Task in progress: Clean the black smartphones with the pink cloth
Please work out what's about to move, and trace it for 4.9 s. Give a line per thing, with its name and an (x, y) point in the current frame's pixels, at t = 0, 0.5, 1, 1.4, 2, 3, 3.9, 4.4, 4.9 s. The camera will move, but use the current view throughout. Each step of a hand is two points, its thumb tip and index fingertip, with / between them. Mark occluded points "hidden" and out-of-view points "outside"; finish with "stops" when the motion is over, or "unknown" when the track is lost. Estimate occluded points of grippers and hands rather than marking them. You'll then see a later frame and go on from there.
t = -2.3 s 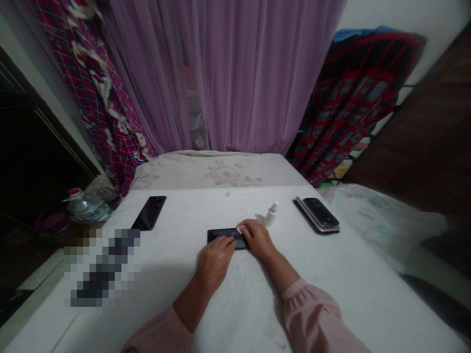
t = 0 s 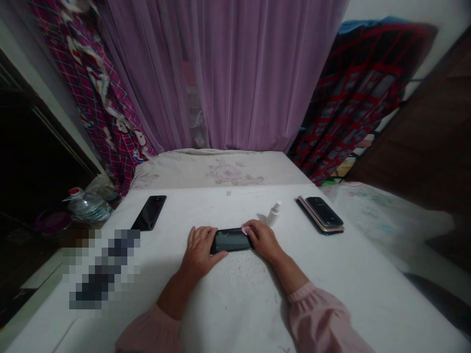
small pink cloth: (245, 230) (248, 238) (245, 232) (243, 231) (240, 234) (235, 230) (230, 232) (231, 238) (228, 230)
left hand: (224, 250)/(219, 231) (225, 250)/(220, 231) (225, 250)/(219, 231) (225, 251)/(219, 231) (225, 251)/(219, 231) (225, 252)/(219, 231) (219, 253)/(214, 231) (219, 253)/(214, 231) (215, 254)/(214, 232)
right hand: (246, 228)/(243, 231) (249, 235)/(247, 240) (246, 230)/(244, 234) (244, 229)/(241, 232) (241, 232)/(239, 234) (236, 228)/(234, 230) (231, 230)/(229, 231) (232, 235)/(229, 236) (229, 229)/(228, 230)

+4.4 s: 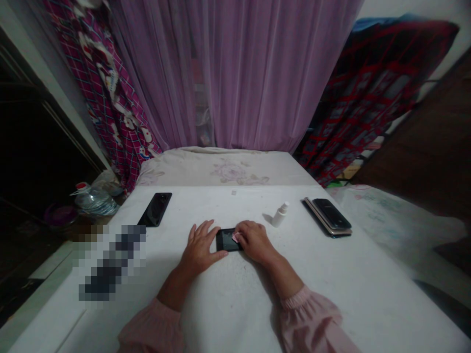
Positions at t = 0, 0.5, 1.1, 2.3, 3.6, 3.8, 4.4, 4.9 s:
small pink cloth: (236, 237) (234, 229) (227, 232) (218, 240) (220, 249) (220, 249) (228, 250) (231, 237)
right hand: (238, 234)/(235, 235) (235, 228)/(234, 229) (228, 230)/(227, 231) (219, 238)/(216, 240) (221, 246)/(217, 248) (220, 248)/(216, 248) (229, 249)/(225, 248) (233, 236)/(229, 238)

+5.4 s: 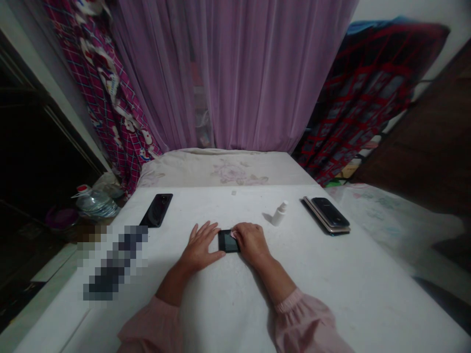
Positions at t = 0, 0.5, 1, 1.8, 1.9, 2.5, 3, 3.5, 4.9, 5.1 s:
small pink cloth: (233, 233) (235, 238) (238, 230) (240, 229) (243, 236) (243, 231) (244, 230) (253, 236) (253, 232) (251, 228)
right hand: (235, 233)/(233, 234) (237, 238)/(233, 239) (238, 230)/(235, 231) (241, 228)/(238, 230) (242, 235)/(239, 236) (243, 232)/(240, 232) (244, 228)/(241, 229) (251, 234)/(249, 237) (252, 230)/(250, 233) (250, 225)/(248, 227)

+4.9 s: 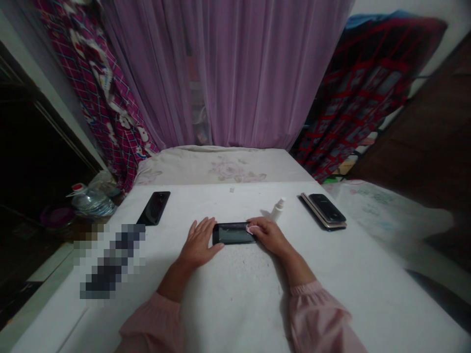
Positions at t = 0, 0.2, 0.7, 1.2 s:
right hand: (250, 227)/(248, 230) (248, 222)/(246, 224) (249, 223)/(246, 226) (251, 219)/(248, 220)

